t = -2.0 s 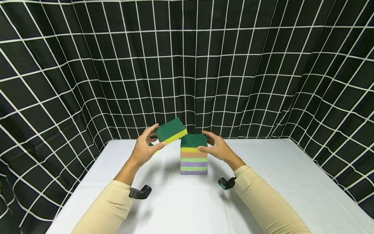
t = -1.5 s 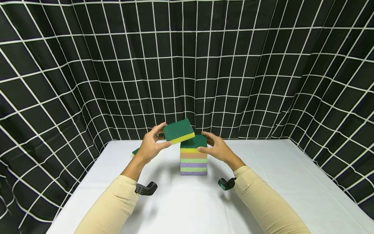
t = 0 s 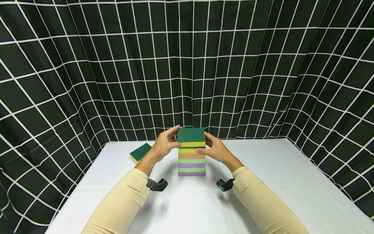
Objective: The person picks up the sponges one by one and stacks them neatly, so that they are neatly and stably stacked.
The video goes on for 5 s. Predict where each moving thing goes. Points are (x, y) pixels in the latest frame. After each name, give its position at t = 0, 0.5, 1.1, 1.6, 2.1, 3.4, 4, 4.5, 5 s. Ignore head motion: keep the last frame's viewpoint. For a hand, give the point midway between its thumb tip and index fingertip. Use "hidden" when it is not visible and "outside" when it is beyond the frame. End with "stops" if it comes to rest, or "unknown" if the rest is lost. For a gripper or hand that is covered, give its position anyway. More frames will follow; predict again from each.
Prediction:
left hand: (184, 135) (184, 136) (184, 136) (184, 136) (184, 134) (149, 116) (142, 129) (140, 140) (139, 152)
right hand: (201, 140) (202, 140) (203, 135) stops

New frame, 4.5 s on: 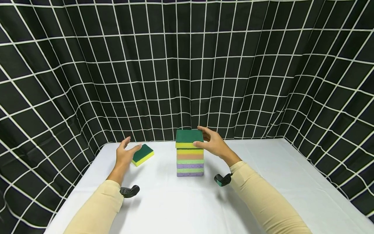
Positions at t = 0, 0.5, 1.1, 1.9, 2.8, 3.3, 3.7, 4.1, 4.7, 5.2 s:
yellow sponge with green scouring top: (142, 155) (141, 154) (141, 154) (137, 148) (143, 134) (153, 129) (162, 128) (171, 126) (183, 128) (188, 130)
left hand: (138, 141) (137, 153) (136, 156) (132, 149) (138, 135) (147, 129) (157, 127) (165, 125) (176, 125) (182, 127)

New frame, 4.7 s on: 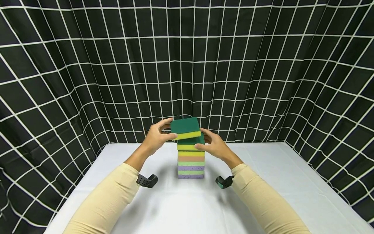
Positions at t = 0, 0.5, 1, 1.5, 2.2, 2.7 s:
yellow sponge with green scouring top: (185, 129) (191, 131) stops

